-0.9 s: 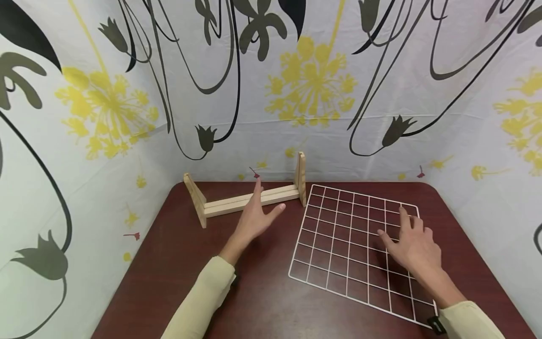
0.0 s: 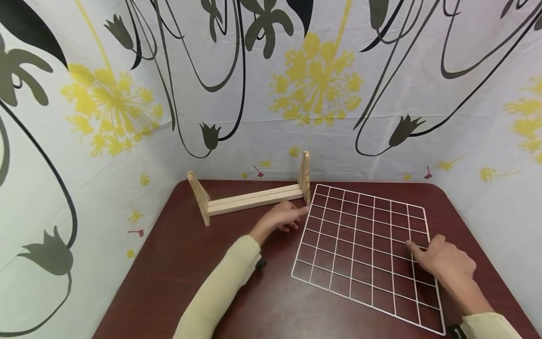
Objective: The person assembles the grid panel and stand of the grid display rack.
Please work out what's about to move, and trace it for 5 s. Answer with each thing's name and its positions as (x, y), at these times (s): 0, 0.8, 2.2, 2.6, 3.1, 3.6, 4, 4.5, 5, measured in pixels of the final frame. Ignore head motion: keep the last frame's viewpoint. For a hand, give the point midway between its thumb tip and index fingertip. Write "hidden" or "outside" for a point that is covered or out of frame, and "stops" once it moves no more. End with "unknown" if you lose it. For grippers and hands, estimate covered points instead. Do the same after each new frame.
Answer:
white wire grid panel: (368, 250) (368, 250) (370, 232) (358, 212) (334, 190) (321, 185) (321, 183) (324, 179) (329, 182)
left hand: (311, 212) (315, 217) (313, 199) (295, 183) (270, 173) (255, 174) stops
right hand: (431, 244) (437, 255) (442, 242) (436, 216) (416, 191) (400, 188) (401, 188) (370, 191) (314, 179)

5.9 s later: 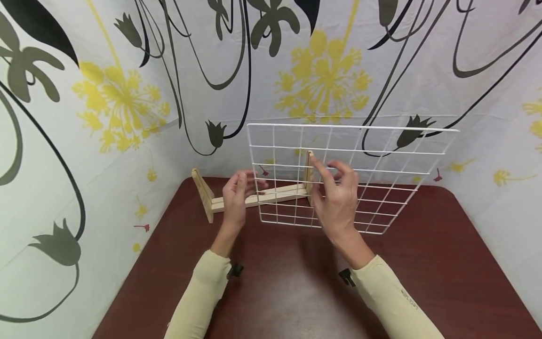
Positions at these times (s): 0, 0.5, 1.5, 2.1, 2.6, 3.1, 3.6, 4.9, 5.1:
white wire grid panel: (335, 183) (339, 183) (342, 185) (348, 188) (351, 190) (352, 189) (352, 181) (340, 89) (339, 87)
wooden rack stand: (259, 197) (259, 197) (262, 195) (276, 194) (292, 194) (309, 196) (318, 197) stops
left hand: (257, 174) (210, 167) (211, 179) (227, 175) (247, 174) (263, 174) (271, 170) stops
right hand: (321, 171) (326, 171) (330, 177) (336, 179) (338, 178) (341, 176) (340, 166) (324, 80) (323, 77)

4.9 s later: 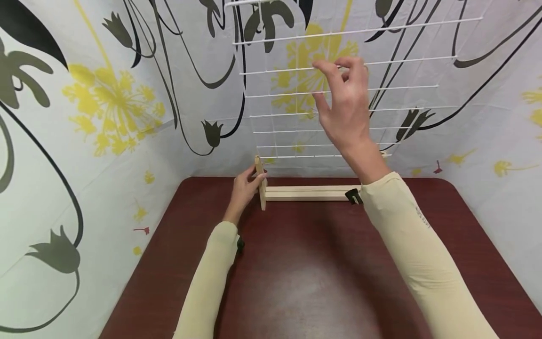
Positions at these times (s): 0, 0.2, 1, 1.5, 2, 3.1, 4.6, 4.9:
white wire grid panel: (337, 85) (336, 82) (329, 92) (328, 98) (327, 107) (331, 110) (324, 113) (322, 118)
left hand: (267, 167) (267, 167) (266, 167) (266, 167) (266, 168) (261, 97) (262, 96) (260, 102)
right hand: (320, 76) (319, 73) (310, 83) (311, 85) (310, 95) (314, 99) (407, 85) (401, 91)

